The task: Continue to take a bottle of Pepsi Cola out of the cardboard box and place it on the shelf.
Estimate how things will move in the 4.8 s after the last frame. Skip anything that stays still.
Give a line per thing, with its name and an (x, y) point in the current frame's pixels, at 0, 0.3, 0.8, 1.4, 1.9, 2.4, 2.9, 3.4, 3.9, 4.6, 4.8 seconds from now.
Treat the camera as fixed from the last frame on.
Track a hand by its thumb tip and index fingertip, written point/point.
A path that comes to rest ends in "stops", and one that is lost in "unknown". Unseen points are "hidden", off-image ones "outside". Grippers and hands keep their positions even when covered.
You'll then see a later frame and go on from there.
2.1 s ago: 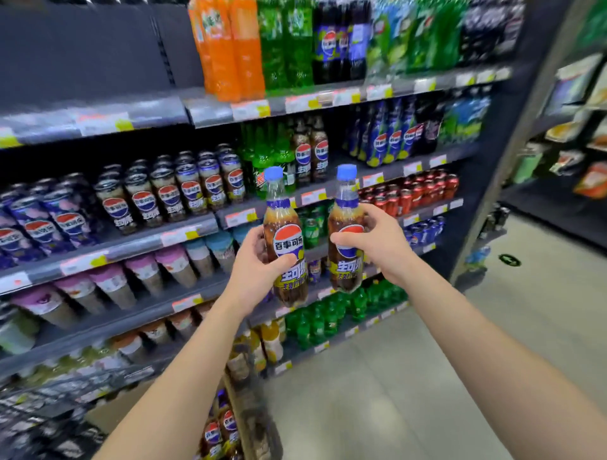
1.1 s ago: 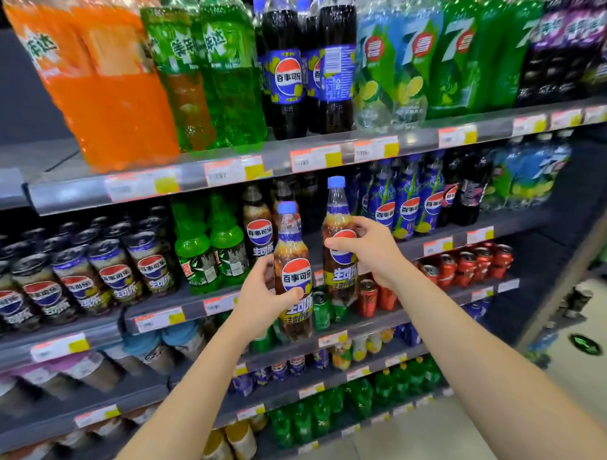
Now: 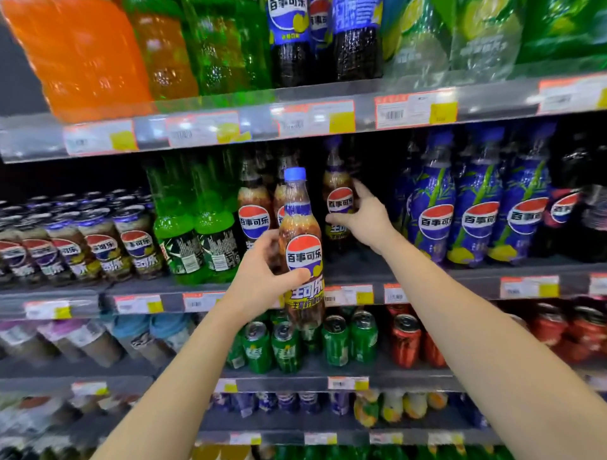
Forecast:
Pepsi bottle with blue cap: (338, 197) (335, 185) (330, 178) stops
Pepsi bottle with blue cap: (302, 251) (300, 252) (295, 249) (299, 257) (327, 237) (360, 204) (358, 192) (360, 185) (359, 176) (357, 174) (356, 178)
left hand: (306, 275)/(296, 239) (309, 274)/(297, 240) (300, 273)/(293, 238) (304, 281)/(296, 244) (330, 258)/(324, 224) (352, 243)/(330, 196) (333, 249)/(321, 205) (327, 249)/(320, 204) (324, 241)/(321, 200) (326, 245)/(324, 207) (334, 245)/(331, 207)
right hand: (325, 220)/(348, 182) (322, 212)/(341, 176) (324, 205)/(344, 171) (322, 201)/(344, 172) (340, 218)/(330, 218) (351, 238)/(362, 184) (348, 219)/(370, 186) (354, 206)/(374, 184) (353, 197)/(375, 178) (353, 207)/(368, 187) (354, 207)/(364, 197)

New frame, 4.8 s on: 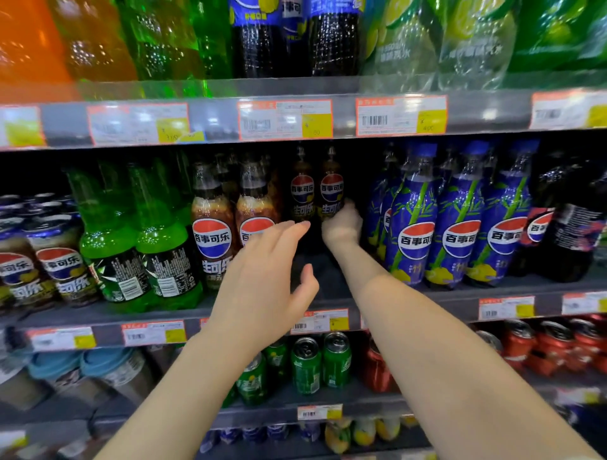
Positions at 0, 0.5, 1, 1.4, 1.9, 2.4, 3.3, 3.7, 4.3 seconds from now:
left hand: (306, 269)/(303, 223) (298, 285)/(291, 248) (163, 456)/(175, 391) outside unknown
right hand: (327, 219)/(338, 208) (326, 264)/(321, 233) (252, 434)/(257, 369) outside unknown

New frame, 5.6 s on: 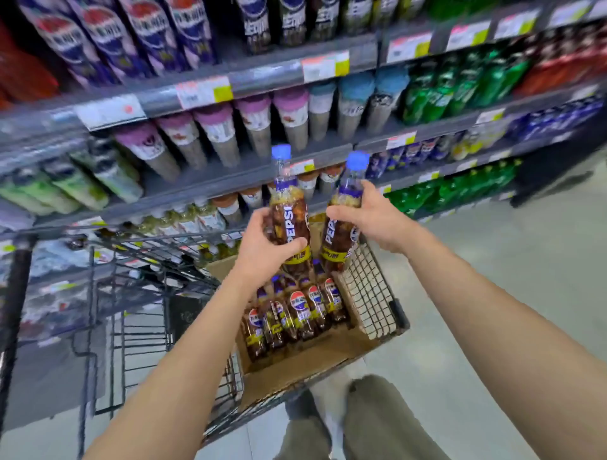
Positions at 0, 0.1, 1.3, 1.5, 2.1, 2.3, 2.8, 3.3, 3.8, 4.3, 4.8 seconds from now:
Pepsi bottle with blue cap: (342, 214) (375, 196) outside outside outside outside outside outside outside outside outside
Pepsi bottle with blue cap: (289, 212) (314, 193) outside outside outside outside outside outside outside outside outside
left hand: (305, 244)/(281, 218) (329, 227)/(303, 196) outside outside outside outside outside outside outside outside outside
right hand: (324, 214)/(339, 192) (354, 192)/(372, 170) outside outside outside outside outside outside outside outside outside

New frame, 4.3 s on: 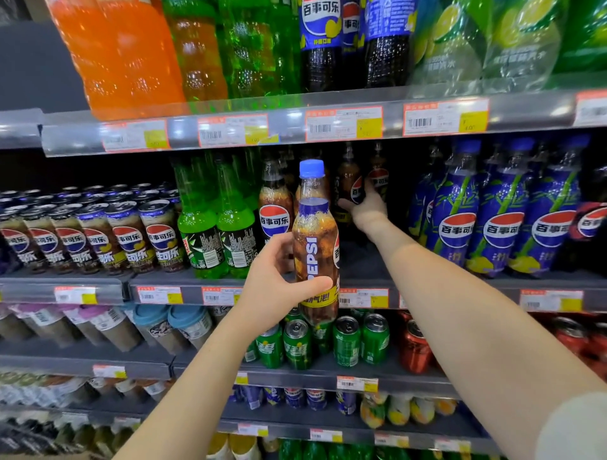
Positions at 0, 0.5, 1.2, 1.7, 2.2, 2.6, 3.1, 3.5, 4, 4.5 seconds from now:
Pepsi bottle with blue cap: (316, 245) (363, 225) (379, 202) (380, 194) (377, 193) (376, 191) (376, 191) (376, 191) (376, 191) hidden
left hand: (328, 282)/(305, 240) (375, 260)/(350, 222) (354, 238)/(337, 199) (336, 246)/(326, 211) (331, 244)/(324, 216) (339, 243)/(328, 214) (334, 295)/(323, 261) (242, 378)/(244, 329) outside outside
right hand: (338, 201)/(362, 181) (363, 247)/(361, 225) (365, 212)/(383, 198) (368, 206)/(390, 194) (366, 202)/(387, 186) (375, 216)/(391, 204) (360, 272)/(361, 245) (278, 380)/(294, 336) outside outside

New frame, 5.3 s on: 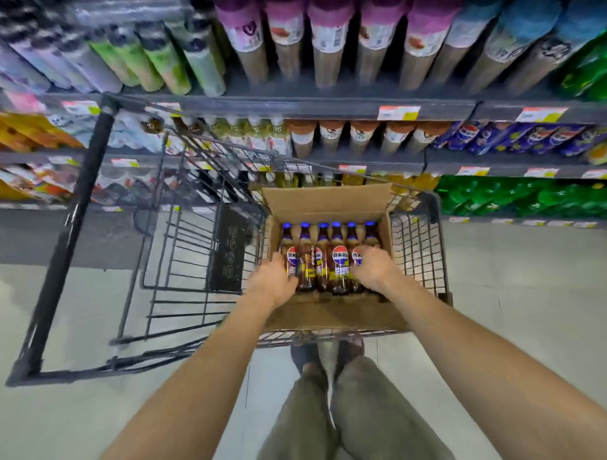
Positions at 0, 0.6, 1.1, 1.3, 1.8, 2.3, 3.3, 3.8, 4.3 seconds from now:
Pepsi bottle with blue cap: (339, 260) (339, 260) (337, 263) (335, 261) (341, 252) (369, 231) outside outside outside
Pepsi bottle with blue cap: (305, 258) (305, 258) (306, 257) (307, 261) (310, 257) (319, 224) outside outside outside
left hand: (294, 276)/(279, 261) (312, 251)/(300, 243) (321, 256)/(295, 232) (321, 258)/(298, 243) (323, 265)/(311, 246) (339, 235)/(313, 199) outside outside outside
right hand: (353, 267)/(359, 250) (330, 247)/(346, 244) (325, 259)/(343, 240) (323, 262)/(339, 239) (326, 258)/(344, 236) (348, 238)/(382, 200) outside unknown

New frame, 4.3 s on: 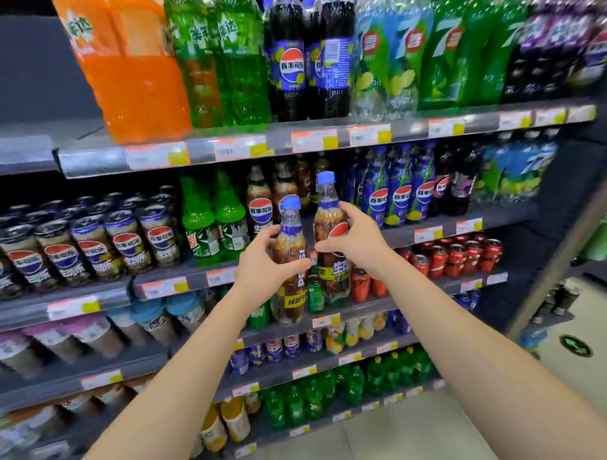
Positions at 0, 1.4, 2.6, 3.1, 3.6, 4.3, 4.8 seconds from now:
Pepsi bottle with blue cap: (332, 238) (308, 188) stops
Pepsi bottle with blue cap: (290, 262) (304, 240) (343, 198) (329, 189) stops
left hand: (310, 263)/(284, 228) (316, 240)/(293, 215) (342, 204)/(319, 182) (317, 212)/(304, 194) (315, 212)/(304, 195) (311, 241)/(299, 220) (266, 293)/(251, 267)
right hand: (310, 247)/(332, 203) (303, 205)/(314, 168) (330, 205)/(338, 185) (319, 198)/(332, 172) (319, 194)/(328, 170) (323, 229)/(324, 214) (292, 287)/(292, 266)

